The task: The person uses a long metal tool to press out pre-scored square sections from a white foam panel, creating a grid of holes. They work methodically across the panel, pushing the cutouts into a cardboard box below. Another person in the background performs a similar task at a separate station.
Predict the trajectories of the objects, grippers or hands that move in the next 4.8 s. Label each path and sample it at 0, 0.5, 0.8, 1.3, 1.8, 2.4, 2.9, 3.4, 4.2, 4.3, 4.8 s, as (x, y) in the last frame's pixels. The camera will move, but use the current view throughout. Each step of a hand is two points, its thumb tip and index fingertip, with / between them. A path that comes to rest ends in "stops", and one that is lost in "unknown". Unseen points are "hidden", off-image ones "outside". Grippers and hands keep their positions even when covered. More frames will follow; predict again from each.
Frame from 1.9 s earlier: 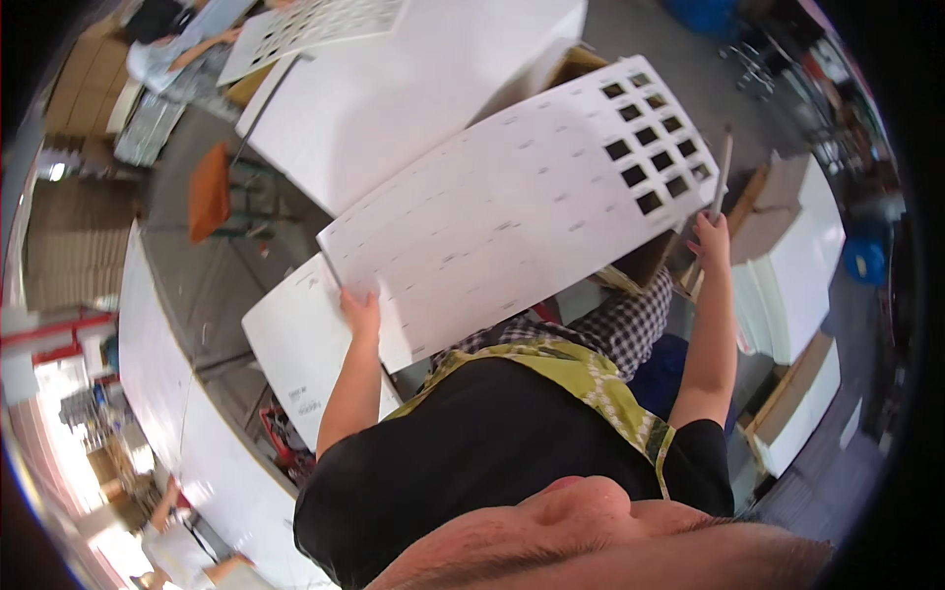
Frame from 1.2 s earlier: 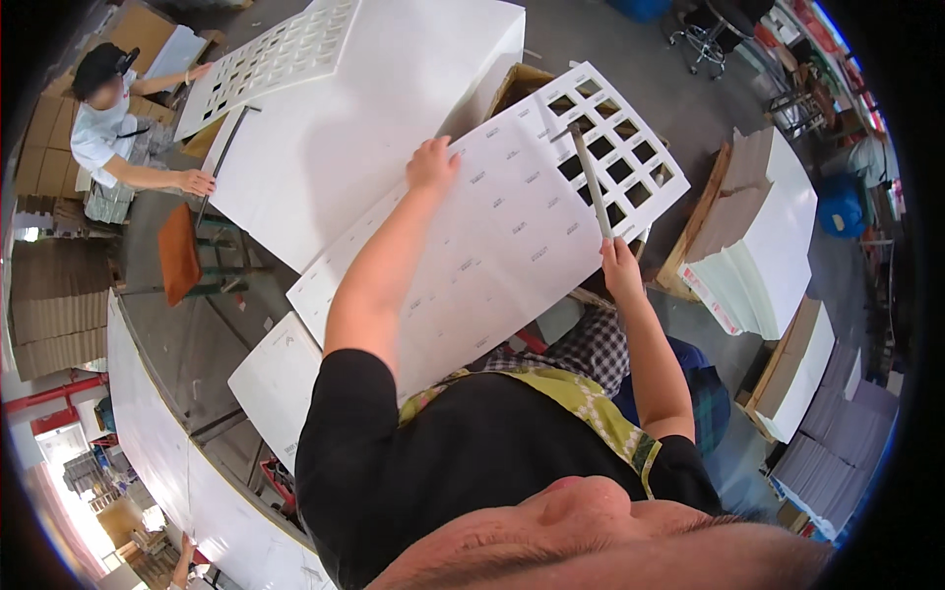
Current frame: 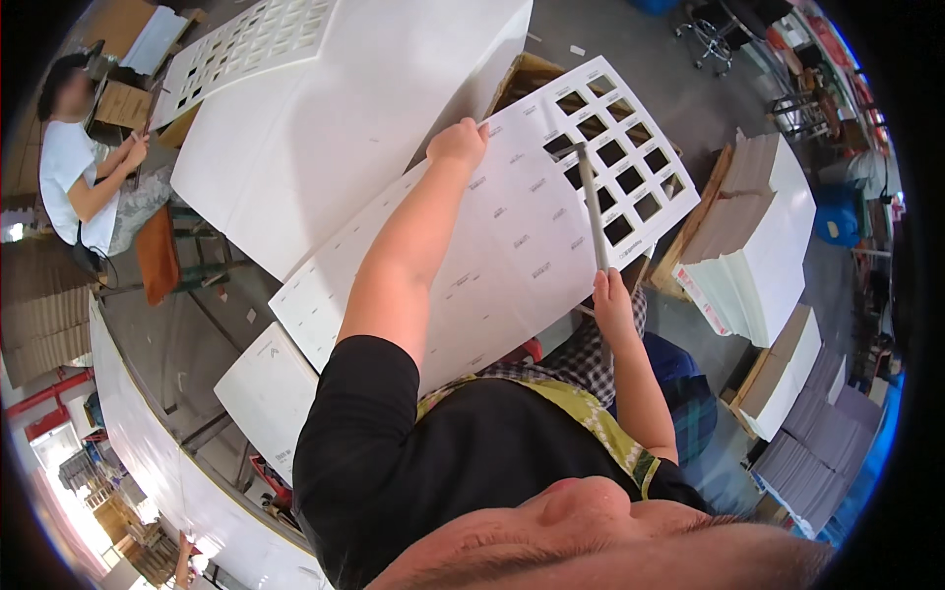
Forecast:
white foam panel with square holes: (498, 224) (498, 223) (497, 225) (494, 228) (489, 233) (484, 238) (486, 232) (485, 235) (498, 234) stops
long metal pick hammer: (592, 209) (601, 197) (610, 165) (584, 176) (553, 195) (603, 188) (570, 226) (612, 240) (566, 264) (608, 262) (615, 298)
left hand: (484, 126)/(468, 137) (483, 127)/(468, 138) (484, 127)/(469, 137) (484, 127)/(469, 137) (479, 125)/(466, 135) (472, 128)/(462, 145) (470, 126)/(459, 140) (476, 128)/(463, 131) (515, 163)/(505, 159) stops
right hand: (599, 272)/(600, 282) (608, 263)/(611, 269) (606, 236)/(606, 241) (593, 236)/(597, 242) (574, 263)/(579, 266) (592, 272)/(590, 272) (583, 303)/(586, 299) (599, 314)/(601, 310) (584, 329)/(588, 320) (597, 336)/(599, 328) (603, 363)/(607, 359)

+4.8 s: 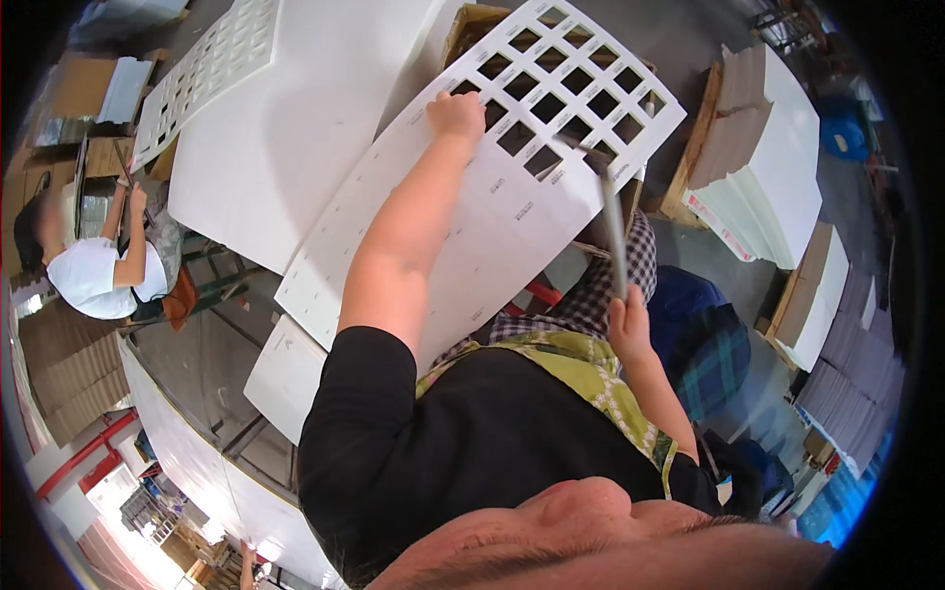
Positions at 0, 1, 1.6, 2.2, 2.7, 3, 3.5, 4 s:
white foam panel with square holes: (481, 192) (485, 174) (476, 183) (479, 186) (489, 179) (515, 158) stops
long metal pick hammer: (613, 229) (601, 248) (660, 251) (639, 132) (680, 110) (688, 103) (660, 162) (633, 232)
left hand: (481, 110)/(473, 106) (545, 183)/(532, 181) (545, 179)/(537, 174) (363, 152)/(356, 148) (370, 136)/(367, 146) (407, 103)/(400, 117) (488, 138)/(490, 117) (520, 170)/(522, 147)
right hand: (611, 299)/(616, 295) (613, 314)/(619, 310) (633, 314)/(631, 314) (621, 181)/(629, 180) (641, 154)/(652, 157) (659, 132)/(670, 135) (665, 223)/(664, 232) (640, 297)/(640, 302)

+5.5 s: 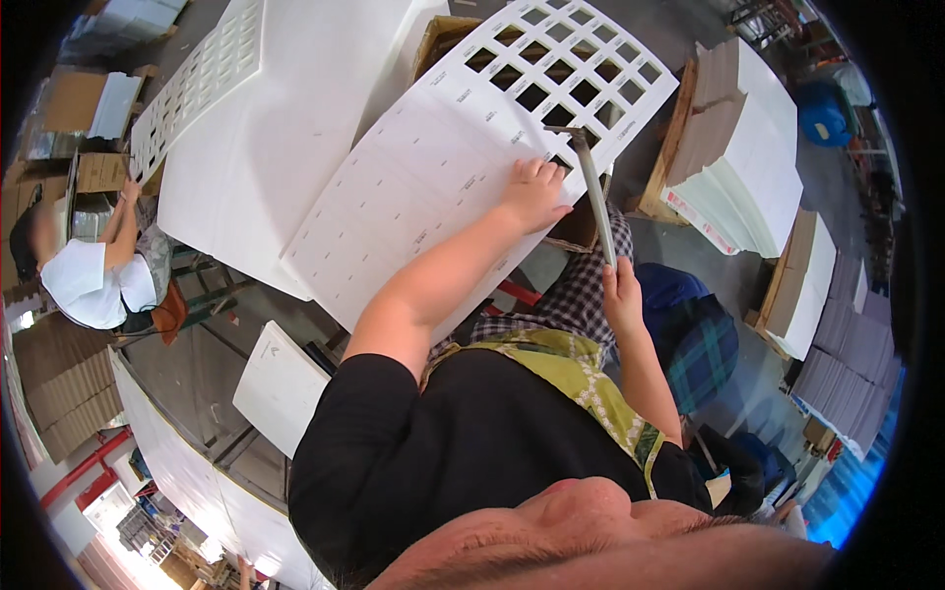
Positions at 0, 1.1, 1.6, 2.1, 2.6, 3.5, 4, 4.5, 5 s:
long metal pick hammer: (596, 201) (588, 195) (585, 171) (575, 179) (557, 139) (520, 107) (555, 93) (611, 139) (650, 172)
left hand: (560, 202)/(557, 178) (513, 190)/(513, 168) (521, 171)/(513, 144) (501, 171)/(479, 140) (502, 169)/(480, 140) (502, 168)/(478, 137) (500, 166)/(479, 137) (463, 99)/(464, 82) (461, 96)/(458, 84)
right hand: (607, 266)/(610, 270) (598, 262)/(602, 268) (598, 243)/(600, 245) (582, 242)/(585, 244) (566, 211)/(570, 214) (545, 170)/(552, 179) (564, 172)/(567, 181) (610, 215)/(606, 226) (632, 229)/(634, 236)

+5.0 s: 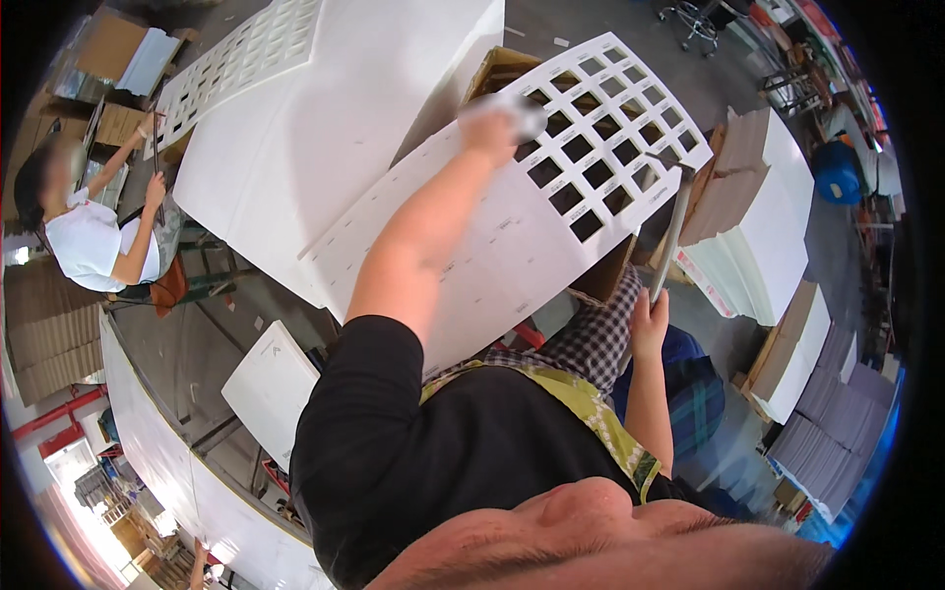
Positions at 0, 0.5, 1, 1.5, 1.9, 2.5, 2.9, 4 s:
white foam panel with square holes: (512, 192) (512, 199) (516, 197) (511, 199) (515, 203) (504, 209) (506, 205) (532, 192)
long metal pick hammer: (672, 236) (696, 190) (715, 188) (713, 191) (704, 200) (585, 277) (618, 286) (631, 271)
left hand: (505, 132)/(505, 120) (386, 167)/(381, 163) (398, 159)/(392, 166) (409, 145)/(401, 146) (416, 155)/(407, 138) (497, 290)/(505, 272) (501, 287)/(509, 266) (539, 253)/(552, 231)
right hand: (646, 287)/(646, 294) (666, 202)/(670, 208) (671, 196)/(682, 204) (674, 192)/(684, 198) (674, 234)/(671, 242) (585, 345)/(587, 343) (590, 341)/(594, 337) (619, 340)/(620, 341)

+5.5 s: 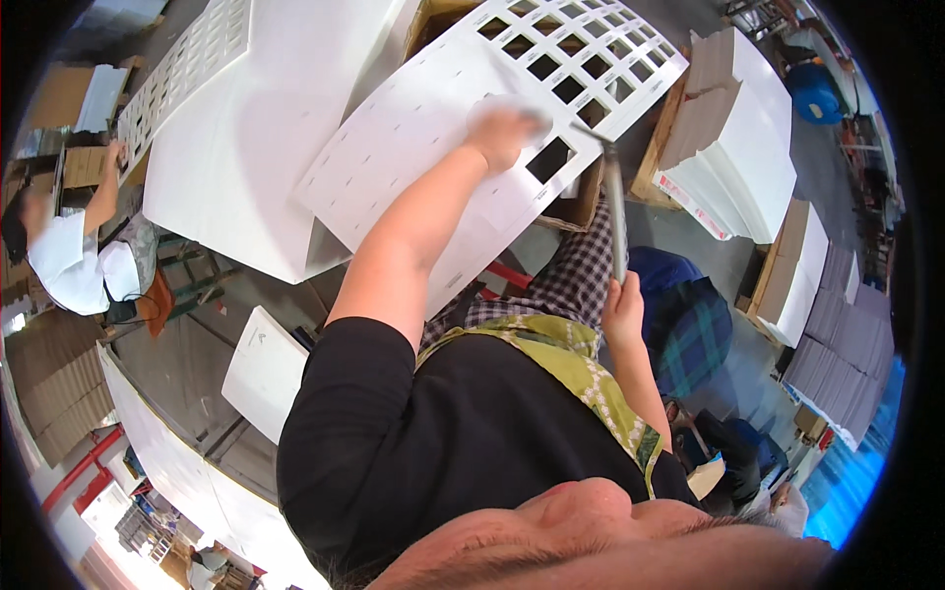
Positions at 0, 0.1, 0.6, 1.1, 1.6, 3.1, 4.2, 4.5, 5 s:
long metal pick hammer: (616, 214) (635, 232) (636, 216) (623, 207) (565, 195) (584, 132) (542, 110) (544, 108) (523, 78)
left hand: (518, 138)/(535, 126) (518, 137)/(534, 125) (542, 156)/(558, 145) (569, 181)/(561, 160) (509, 225)/(503, 184) (512, 228)/(507, 186) (481, 145)/(467, 114) (481, 113)/(469, 102) (475, 113)/(454, 88)
right hand: (611, 283)/(615, 280) (615, 285)/(618, 281) (621, 278)/(621, 279) (616, 275)/(618, 278) (587, 263)/(592, 264) (587, 208)/(590, 208) (567, 182)/(571, 184) (563, 171)/(569, 176) (544, 136)/(553, 139)

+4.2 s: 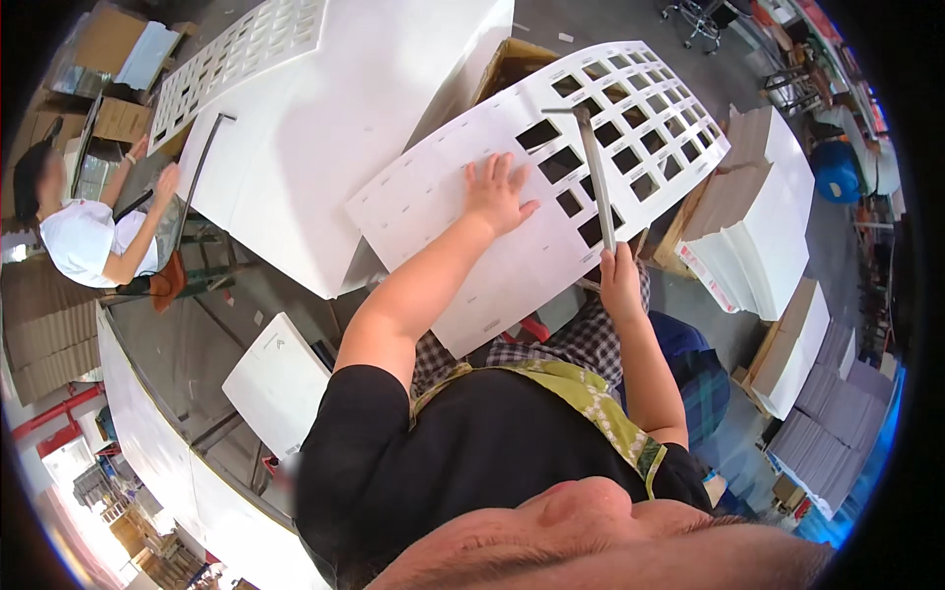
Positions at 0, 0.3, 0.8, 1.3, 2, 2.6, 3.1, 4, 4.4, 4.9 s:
long metal pick hammer: (596, 177) (598, 175) (584, 142) (591, 135) (597, 150) (594, 150) (571, 153) (581, 147) (604, 167) (597, 165)
left hand: (532, 199)/(524, 166) (537, 167)/(526, 153) (531, 165)/(515, 137) (531, 166)/(516, 138) (544, 127)/(530, 112) (535, 128)/(532, 115) (501, 134)/(498, 111) (492, 147)/(490, 129) (522, 132)/(504, 130) (531, 116)/(519, 106)
right hand: (608, 250)/(610, 252) (605, 239)/(609, 244) (595, 202)/(601, 206) (598, 206)/(603, 210) (606, 206)/(606, 217) (602, 209)/(605, 219) (589, 214)/(595, 222) (593, 219)/(596, 224) (603, 224)/(598, 235) (595, 222)/(595, 235)

